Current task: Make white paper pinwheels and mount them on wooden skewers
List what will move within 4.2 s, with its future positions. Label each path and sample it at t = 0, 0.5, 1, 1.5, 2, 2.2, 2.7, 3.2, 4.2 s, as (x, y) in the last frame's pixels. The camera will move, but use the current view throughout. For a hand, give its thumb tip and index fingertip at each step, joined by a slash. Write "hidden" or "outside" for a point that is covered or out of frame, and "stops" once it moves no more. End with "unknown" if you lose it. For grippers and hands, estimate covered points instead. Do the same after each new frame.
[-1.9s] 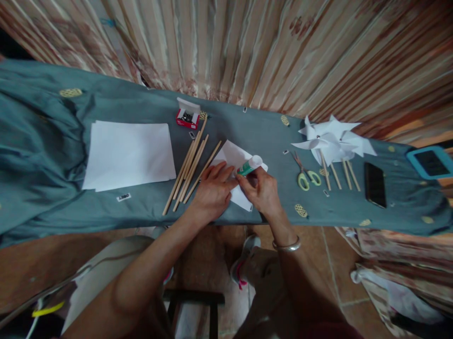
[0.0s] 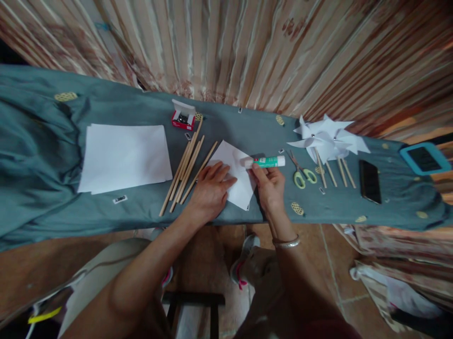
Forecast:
green and white glue stick: (265, 162) (269, 164) (255, 173) (250, 175) (232, 170) (226, 170) (169, 159) (171, 167) (171, 165)
white glue stick cap: hidden (220, 178) (229, 176) (226, 175) (212, 162) (206, 158) (162, 138) (175, 151) (178, 150)
left hand: (223, 190)/(236, 181) (220, 172)/(230, 161) (229, 173)/(231, 161) (230, 176)/(230, 161) (220, 164)/(215, 165) (216, 161)/(217, 164) (172, 142)/(168, 151) (175, 151)/(170, 146) (230, 200)/(233, 196)
right hand: (254, 164)/(253, 165) (268, 160)/(258, 163) (252, 172)/(247, 168) (246, 175)/(244, 171) (236, 177)/(227, 170) (225, 179)/(220, 164) (235, 196)/(243, 169) (240, 215)/(241, 192) (240, 212)/(241, 190)

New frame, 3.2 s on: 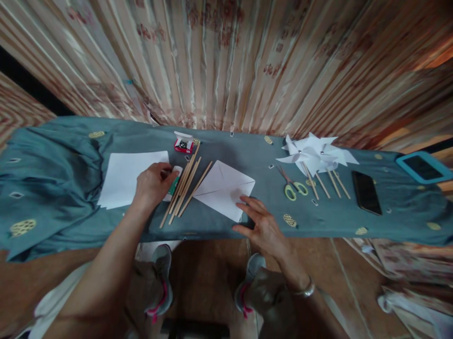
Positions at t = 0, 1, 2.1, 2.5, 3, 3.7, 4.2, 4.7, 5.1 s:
left hand: (177, 171)/(172, 167) (223, 213)/(227, 210) (220, 204)/(223, 205) (220, 202)/(222, 204) stops
right hand: (233, 227)/(233, 205) (233, 224)/(234, 203) (234, 212)/(229, 198) (230, 212)/(229, 196) (229, 211)/(228, 195) (228, 209)/(227, 195) (229, 200)/(226, 192) (228, 196)/(225, 189) (235, 197)/(230, 188)

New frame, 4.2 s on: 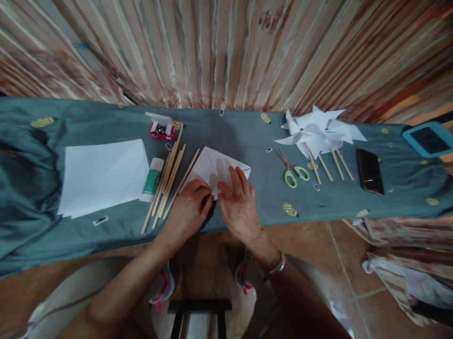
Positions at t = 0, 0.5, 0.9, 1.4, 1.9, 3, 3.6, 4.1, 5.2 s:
white paper square with diagonal cuts: (216, 176) (216, 176) (216, 177) (218, 178) (223, 182) (236, 188) (232, 192) (230, 190) (231, 188)
left hand: (210, 195)/(213, 199) (211, 195)/(213, 200) (211, 195)/(213, 200) (214, 199)/(212, 201) (202, 199)/(211, 193) (223, 205)/(221, 187) (232, 224)/(234, 219) (227, 215)/(229, 212) (227, 225)/(233, 218)
right hand: (221, 194)/(217, 185) (220, 189)/(217, 182) (228, 191)/(222, 180) (238, 184)/(234, 168) (248, 177)/(247, 164) (265, 196)/(263, 188) (265, 210)/(257, 204) (245, 218)/(235, 212) (236, 206)/(234, 208)

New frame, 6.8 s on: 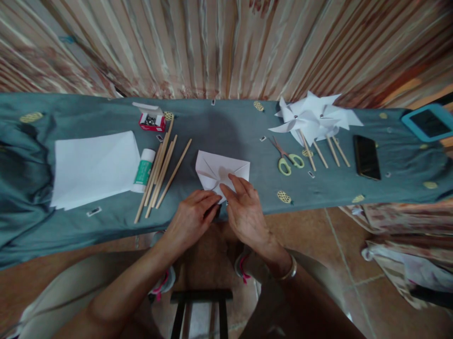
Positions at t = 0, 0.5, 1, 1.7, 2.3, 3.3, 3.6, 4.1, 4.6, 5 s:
left hand: (216, 204)/(223, 200) (216, 203)/(223, 199) (215, 205)/(221, 202) (214, 206)/(221, 197) (194, 189)/(203, 178) (218, 211)/(223, 206) (217, 212)/(222, 208) (217, 216)/(227, 205) (218, 216)/(226, 207) (218, 216)/(225, 208)
right hand: (232, 201)/(220, 187) (230, 199)/(217, 184) (225, 197)/(212, 185) (242, 165)/(240, 153) (245, 178)/(241, 173) (250, 198)/(234, 193) (236, 201)/(230, 196) (230, 195)/(226, 191) (229, 196)/(220, 195) (227, 197)/(217, 195)

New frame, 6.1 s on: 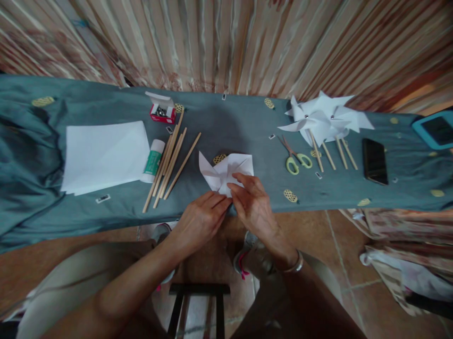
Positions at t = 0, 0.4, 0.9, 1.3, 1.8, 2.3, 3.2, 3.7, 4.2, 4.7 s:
white paper square with diagonal cuts: (226, 175) (227, 176) (227, 175) (227, 175) (227, 175) (229, 177) (222, 175) (221, 173) (241, 182) (243, 174)
left hand: (224, 210)/(232, 204) (224, 210)/(232, 204) (224, 210)/(232, 205) (223, 210)/(231, 205) (222, 210)/(230, 204) (222, 208)/(233, 198) (231, 216)/(235, 196) (227, 201)/(239, 189) (258, 211)/(262, 209) (235, 193)/(242, 190)
right hand: (234, 193)/(224, 188) (236, 194)/(225, 188) (234, 193)/(224, 184) (233, 195)/(223, 185) (232, 193)/(221, 186) (251, 171)/(253, 154) (240, 193)/(239, 198) (258, 182)/(250, 185) (277, 176)/(273, 162) (274, 186)/(271, 184)

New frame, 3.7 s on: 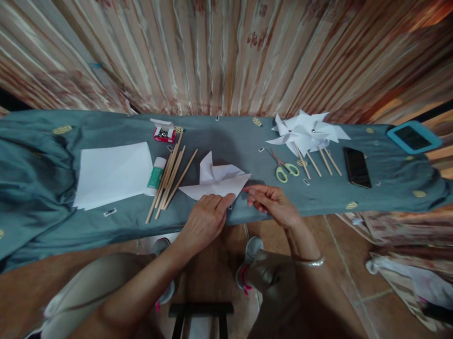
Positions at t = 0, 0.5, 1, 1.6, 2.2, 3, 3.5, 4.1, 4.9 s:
white paper square with diagonal cuts: (217, 185) (235, 191) (236, 184) (228, 183) (228, 182) stops
left hand: (224, 210)/(234, 198) (252, 218)/(256, 216) (230, 202)/(236, 199) (224, 210)/(231, 200) (223, 209)/(232, 201) (225, 205)/(230, 200) (226, 203)/(230, 201) stops
right hand: (249, 190)/(243, 194) (267, 185)/(263, 172) (264, 194)/(261, 192) (242, 201)/(234, 197) (238, 190)/(237, 181) (237, 197)/(229, 185) stops

